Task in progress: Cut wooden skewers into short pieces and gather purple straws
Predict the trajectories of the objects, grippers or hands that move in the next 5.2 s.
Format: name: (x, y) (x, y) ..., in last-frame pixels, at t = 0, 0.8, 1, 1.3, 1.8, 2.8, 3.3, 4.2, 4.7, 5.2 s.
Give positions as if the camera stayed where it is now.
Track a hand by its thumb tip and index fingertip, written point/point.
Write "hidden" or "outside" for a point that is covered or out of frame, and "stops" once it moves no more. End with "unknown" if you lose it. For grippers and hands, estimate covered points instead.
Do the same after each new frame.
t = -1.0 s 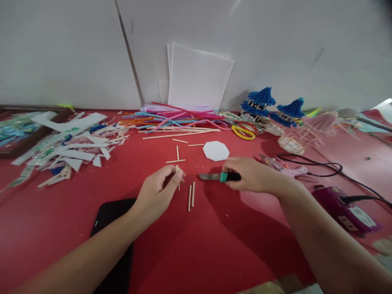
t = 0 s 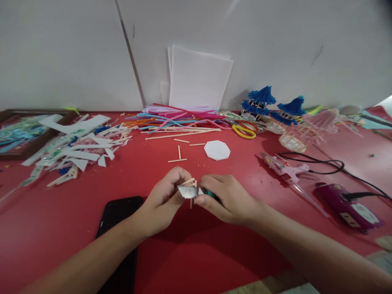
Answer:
black and teal utility knife: (207, 193) (208, 195) (208, 195) (208, 196) (208, 196) (208, 194) (208, 197) (225, 181) (217, 177) (245, 191)
short wooden skewer piece: hidden hidden hidden hidden hidden hidden hidden (191, 185) (183, 169) (182, 171)
left hand: (193, 186)/(189, 190) (191, 186)/(190, 191) (190, 183)/(190, 193) (191, 183)/(190, 192) (191, 185)/(192, 192) (192, 186)/(190, 191) (193, 187)/(188, 196) (190, 186)/(189, 196) (189, 172)/(187, 177) (193, 177)/(188, 178)
right hand: (196, 199)/(205, 200) (196, 201)/(205, 200) (195, 201)/(203, 202) (195, 203)/(204, 203) (196, 202)/(203, 202) (196, 202)/(202, 202) (197, 206)/(205, 203) (218, 188)/(222, 186) (211, 178)/(214, 175) (188, 213)/(189, 171)

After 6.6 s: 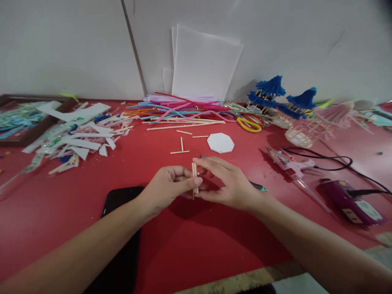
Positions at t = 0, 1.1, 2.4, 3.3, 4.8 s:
short wooden skewer piece: (196, 178) (198, 178) (202, 173) (206, 183) (206, 183)
short wooden skewer piece: (194, 176) (195, 178) (192, 187) (196, 187) (191, 188)
short wooden skewer piece: (194, 195) (194, 195) (194, 195) (198, 187) (196, 181)
short wooden skewer piece: (179, 152) (179, 152) (179, 152) (179, 152) (181, 170)
left hand: (203, 181)/(199, 185) (196, 168)/(202, 178) (187, 179)/(190, 170) (179, 162)/(182, 157) (185, 166)/(183, 160)
right hand: (198, 192)/(192, 163) (201, 192)/(193, 166) (204, 187)/(199, 163) (194, 205)/(192, 175) (196, 197)/(195, 172)

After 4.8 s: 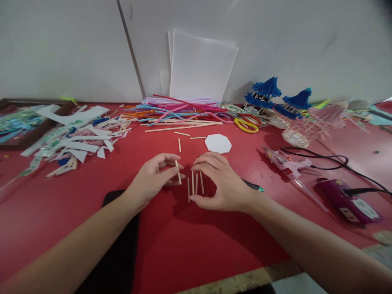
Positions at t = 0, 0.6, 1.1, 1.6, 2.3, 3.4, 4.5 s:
black and teal utility knife: (247, 184) (247, 184) (247, 184) (247, 184) (247, 184) (221, 164) (203, 186)
short wooden skewer piece: (193, 182) (180, 172) (188, 176) (186, 176) (187, 175) (198, 186) (198, 186)
short wooden skewer piece: (178, 171) (177, 169) (186, 176) (184, 176) (185, 175) (183, 168) hidden
left hand: (182, 167)/(180, 161) (182, 168)/(181, 158) (188, 179)/(191, 173) (188, 178)/(188, 173) (189, 178)/(187, 178) (182, 171)/(185, 173) (179, 182)/(188, 185)
right hand: (193, 198)/(192, 173) (184, 207)/(184, 174) (192, 188)/(193, 184) (188, 181)/(189, 185) (189, 181)/(191, 187) (218, 168)/(215, 161) (190, 192)/(200, 191)

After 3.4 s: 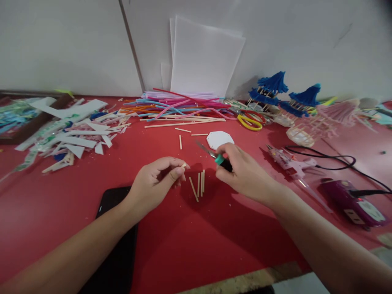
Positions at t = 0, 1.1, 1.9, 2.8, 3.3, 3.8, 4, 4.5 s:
black and teal utility knife: (224, 163) (205, 186) (210, 192) (208, 190) (207, 187) (208, 185) (208, 184) (223, 168)
short wooden skewer piece: (184, 167) hidden hidden hidden (180, 165) (169, 171) (166, 169) (129, 132)
left hand: (182, 169)/(186, 171) (179, 181)/(189, 184) (189, 183)/(189, 196) (182, 182)/(190, 189) (179, 168)/(183, 175) (190, 179)/(172, 178) (186, 172)/(168, 173) (132, 133)/(139, 138)
right hand: (220, 167)/(217, 159) (191, 192)/(201, 191) (194, 201)/(211, 200) (192, 197)/(205, 197) (192, 193)/(204, 193) (192, 188)/(203, 184) (192, 187)/(203, 183) (212, 166)/(222, 170)

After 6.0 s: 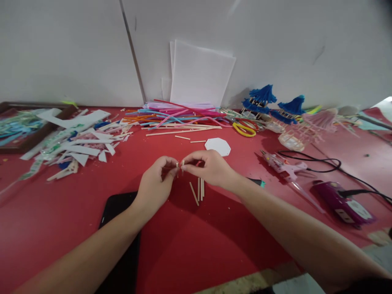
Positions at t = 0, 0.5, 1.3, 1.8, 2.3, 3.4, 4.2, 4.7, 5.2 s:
short wooden skewer piece: (177, 167) (179, 169) (180, 172) (184, 184) (181, 178) (177, 166) (176, 166) (181, 175) (176, 169)
short wooden skewer piece: (183, 167) (182, 170) (183, 173) (187, 186) (189, 190) stops
thin wooden skewer piece: (198, 141) (198, 141) (198, 141) (198, 141) (198, 141) (179, 166) (180, 168) (183, 176) (179, 169)
left hand: (177, 168)/(177, 167) (179, 170)/(180, 172) (180, 172)/(181, 175) (191, 175)/(185, 179) (182, 167)/(179, 171) (180, 168)/(179, 167) (182, 167)/(179, 168) (186, 168)/(181, 168) (178, 161)/(173, 163)
right hand: (185, 168)/(182, 168) (184, 174)/(181, 177) (184, 176)/(187, 182) (186, 185)/(192, 189) (191, 190)/(203, 194) (183, 171)/(179, 172) (184, 171)/(181, 175) (182, 175)/(184, 178) (180, 178)/(184, 180)

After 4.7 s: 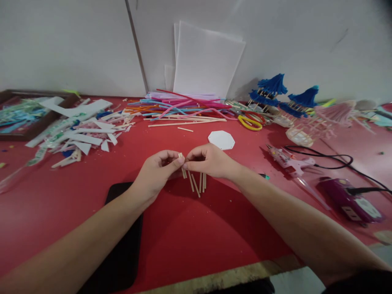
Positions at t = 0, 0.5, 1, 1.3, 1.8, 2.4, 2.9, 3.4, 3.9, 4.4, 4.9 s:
black and teal utility knife: (260, 175) (260, 175) (260, 175) (260, 175) (228, 166) (219, 164) (201, 156) (198, 164) (201, 178) (213, 195) (215, 193)
short wooden skewer piece: (182, 166) (177, 159) (177, 158) (180, 163) (183, 160) (185, 162) (186, 165) (186, 167) hidden hidden hidden
thin wooden skewer piece: (184, 167) (180, 159) (180, 159) (183, 162) (185, 159) (187, 161) (187, 164) (187, 167) hidden hidden hidden
left hand: (187, 158)/(183, 160) (179, 152)/(175, 153) (176, 152)/(171, 152) (182, 161)/(181, 162) (184, 164)/(185, 161) (184, 167)/(189, 165) (186, 168)/(192, 166) (186, 168)/(192, 167) (184, 171)/(193, 167) (183, 171)/(193, 168) (183, 171)/(191, 170)
right hand: (184, 166)/(186, 169) (181, 168)/(185, 171) (181, 167)/(184, 170) (207, 154)/(206, 156) (227, 169)/(222, 166) (211, 168)/(214, 169) (190, 162)/(193, 164) (191, 167)/(196, 166) (189, 173)/(194, 183) (187, 170)/(196, 187) (187, 169)/(199, 184)

